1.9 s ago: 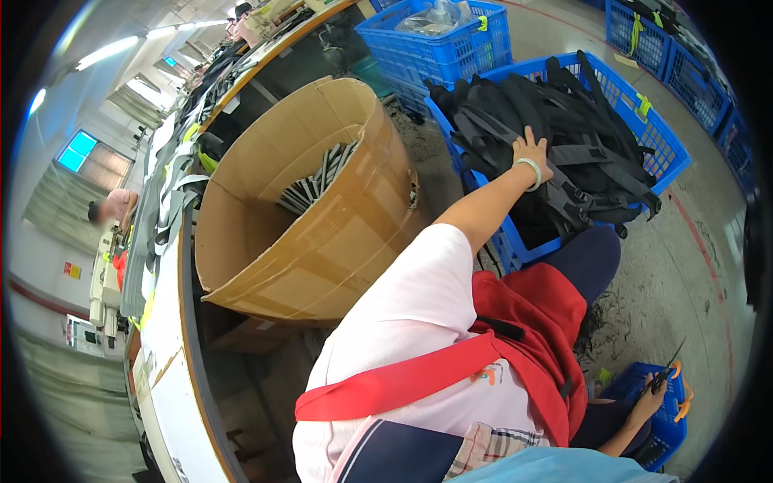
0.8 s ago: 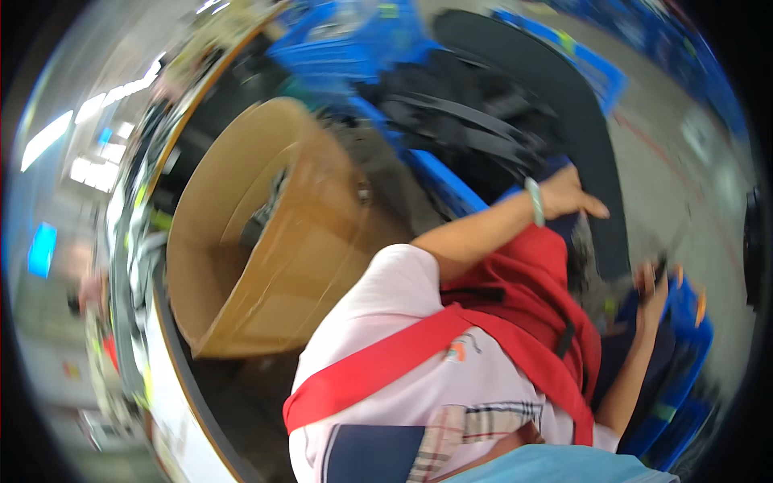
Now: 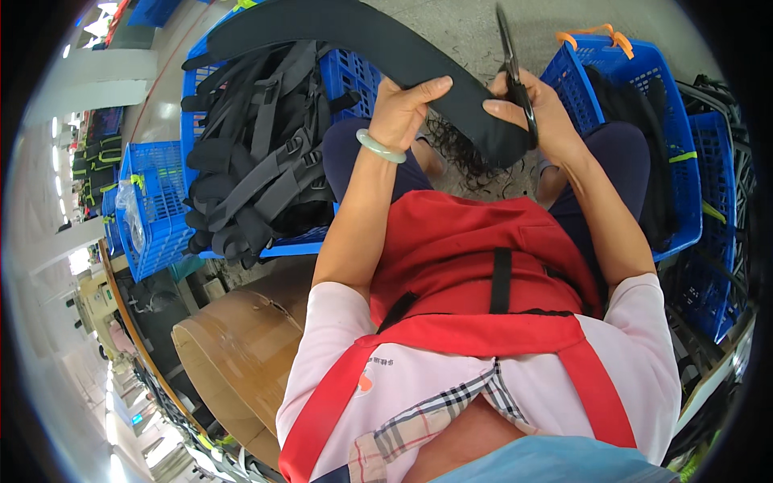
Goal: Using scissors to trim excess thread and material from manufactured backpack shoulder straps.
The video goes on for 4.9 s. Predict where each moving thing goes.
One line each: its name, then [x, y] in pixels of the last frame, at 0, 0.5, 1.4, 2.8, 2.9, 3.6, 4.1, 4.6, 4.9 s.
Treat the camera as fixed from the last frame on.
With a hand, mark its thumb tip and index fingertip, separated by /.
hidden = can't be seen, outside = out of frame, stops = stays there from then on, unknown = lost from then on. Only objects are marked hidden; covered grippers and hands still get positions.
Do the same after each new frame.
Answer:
black-handled scissors: [513, 72] [516, 116] [507, 135] [496, 132] [495, 132] [486, 125] [488, 124] [480, 118] [482, 120]
black padded shoulder strap: [380, 41] [379, 56] [384, 65] [377, 60] [379, 59] [385, 62] [387, 67] [389, 73] [393, 74]
left hand: [450, 88]/[446, 70] [441, 105]/[432, 90] [448, 112]/[441, 99] [441, 114]/[433, 97] [440, 114]/[433, 97] [430, 109]/[426, 95] [423, 108]/[421, 92] [424, 105]/[418, 94] [429, 105]/[422, 93]
right hand: [488, 108]/[493, 101] [506, 168]/[516, 128] [502, 184]/[515, 151] [488, 176]/[507, 142] [488, 175]/[508, 143] [490, 161]/[498, 131] [499, 156]/[499, 134] [491, 153]/[490, 116] [492, 157]/[491, 121]

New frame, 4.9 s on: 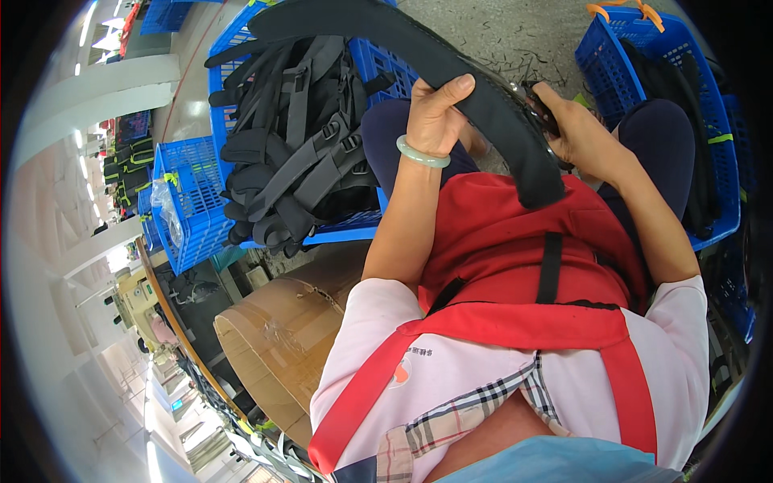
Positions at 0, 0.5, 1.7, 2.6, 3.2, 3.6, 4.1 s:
black-handled scissors: [523, 97] [527, 98] [516, 92] [510, 91] [516, 93] [512, 95] [507, 93]
left hand: [467, 83]/[458, 70] [468, 83]/[457, 70] [458, 81]/[447, 69] [445, 74]/[436, 63] [450, 76]/[438, 64] [454, 82]/[441, 71] [439, 72]/[431, 65]
right hand: [537, 136]/[533, 98] [543, 133]/[533, 96] [528, 128]/[523, 89] [516, 119]/[519, 90] [529, 137]/[522, 92] [521, 125]/[520, 96] [509, 118]/[515, 96]

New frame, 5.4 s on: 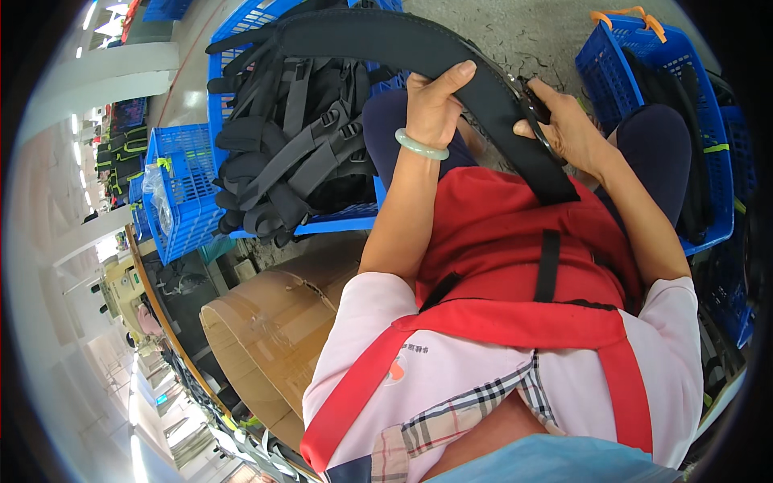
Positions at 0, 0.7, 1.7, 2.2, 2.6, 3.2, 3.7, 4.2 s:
black-handled scissors: [519, 92] [522, 96] [523, 95] [529, 101] [529, 102] [539, 95] [527, 83] [529, 80]
black padded shoulder strap: [437, 53] [439, 53] [442, 57] [449, 61] [454, 64] [460, 65] [457, 68] [454, 71]
left hand: [470, 69]/[461, 59] [464, 65]/[455, 57] [457, 64]/[444, 48] [466, 75]/[456, 60] [466, 73]/[454, 60] [481, 79]/[473, 64] unknown
right hand: [511, 129]/[528, 102] [514, 130]/[528, 105] [515, 127]/[530, 105] [523, 133]/[537, 109] [523, 143]/[539, 115] [530, 128]/[546, 108] [525, 124]/[548, 101] [525, 122]/[549, 96]

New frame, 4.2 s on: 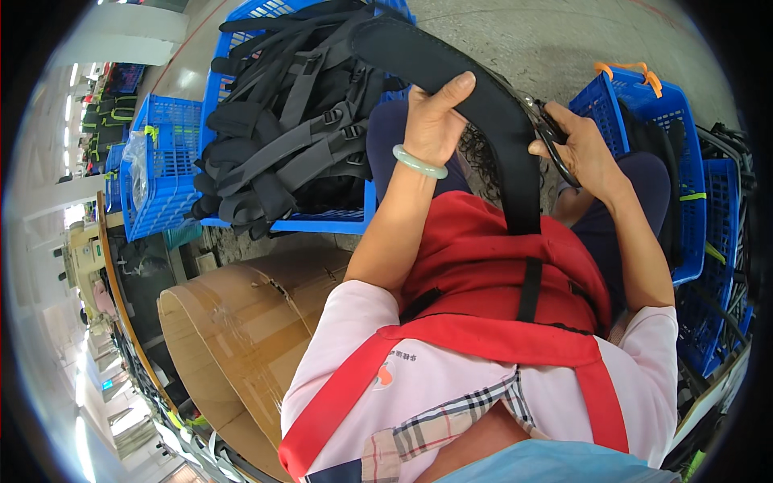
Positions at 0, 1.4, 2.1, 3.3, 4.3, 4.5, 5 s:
black-handled scissors: [535, 114] [548, 57] [566, 127] [588, 160] [608, 190] [621, 183] [618, 195]
black padded shoulder strap: [473, 92] [508, 42] [506, 140] [523, 175] [545, 209] [542, 206] [544, 212]
left hand: [471, 84]/[466, 71] [514, 38]/[488, 2] [506, 93]/[508, 87] [545, 140]/[548, 132] [577, 196]/[582, 189] [576, 191]/[583, 181] [575, 199]/[585, 188]
right hand: [526, 149]/[549, 131] [529, 81]/[550, 76] [555, 179]/[585, 141] [583, 201]/[600, 192] [612, 230]/[617, 222] [618, 229]/[629, 207] [619, 238]/[637, 213]

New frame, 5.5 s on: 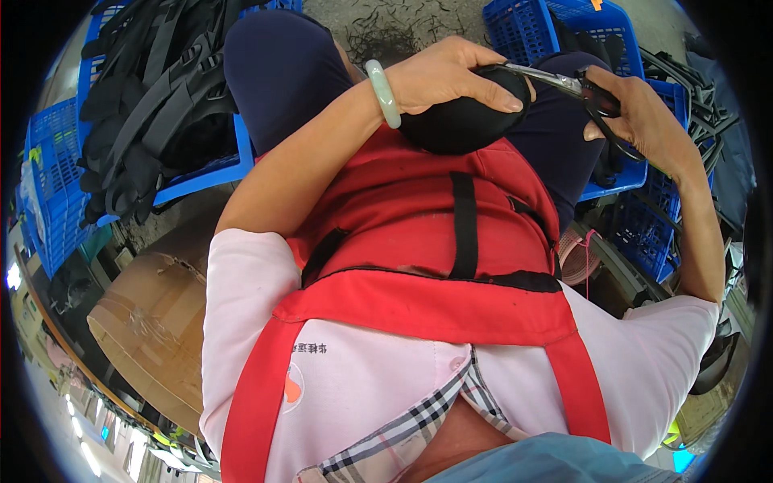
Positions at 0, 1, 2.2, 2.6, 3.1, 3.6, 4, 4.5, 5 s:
black-handled scissors: [570, 86] [557, 69] [626, 17] [479, 21] [462, 34] [458, 30] [460, 38] [477, 43] [472, 44]
black padded shoulder strap: [469, 117] [462, 124] outside outside outside outside outside outside outside
left hand: [515, 110]/[524, 95] [514, 118]/[510, 106] [493, 27]/[505, 21] outside outside outside outside [427, 5]/outside outside
right hand: [582, 135]/[602, 98] [588, 110]/[588, 48] [552, 10]/[557, 12] [455, 75]/[463, 43] [442, 92]/[462, 53] [445, 92]/[452, 66] [449, 88]/[450, 70] [460, 88]/[483, 75] [456, 103]/[476, 65]

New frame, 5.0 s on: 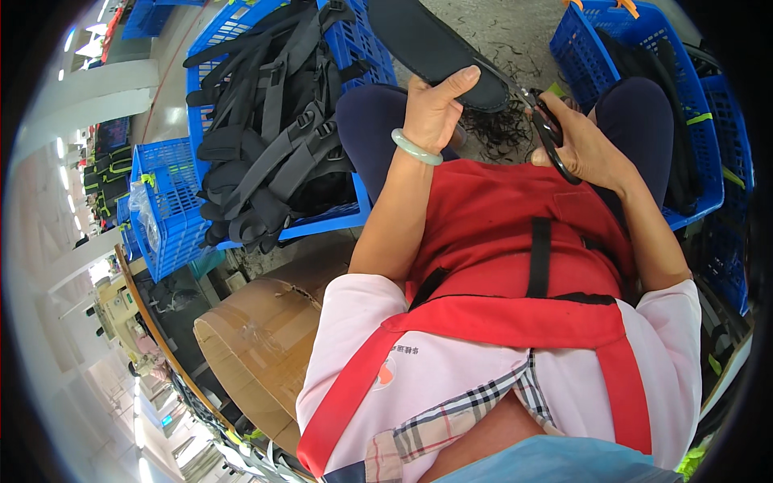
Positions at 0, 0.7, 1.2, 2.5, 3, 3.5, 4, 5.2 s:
black padded shoulder strap: [417, 36] [419, 40] [427, 45] [424, 49] [415, 48] [410, 46] [427, 50] [432, 59]
left hand: [474, 72]/[466, 60] [480, 80]/[472, 67] [478, 78]/[472, 67] [460, 75]/[446, 56] [461, 76]/[445, 57] [458, 81]/[446, 61] [469, 87]/[459, 65] [469, 83]/[459, 66]
right hand: [527, 159]/[541, 119] [527, 143]/[546, 130] [519, 160]/[535, 119] [535, 175]/[546, 122] [526, 171]/[536, 118] [521, 160]/[538, 128] [528, 139]/[540, 118] [525, 135]/[529, 107]

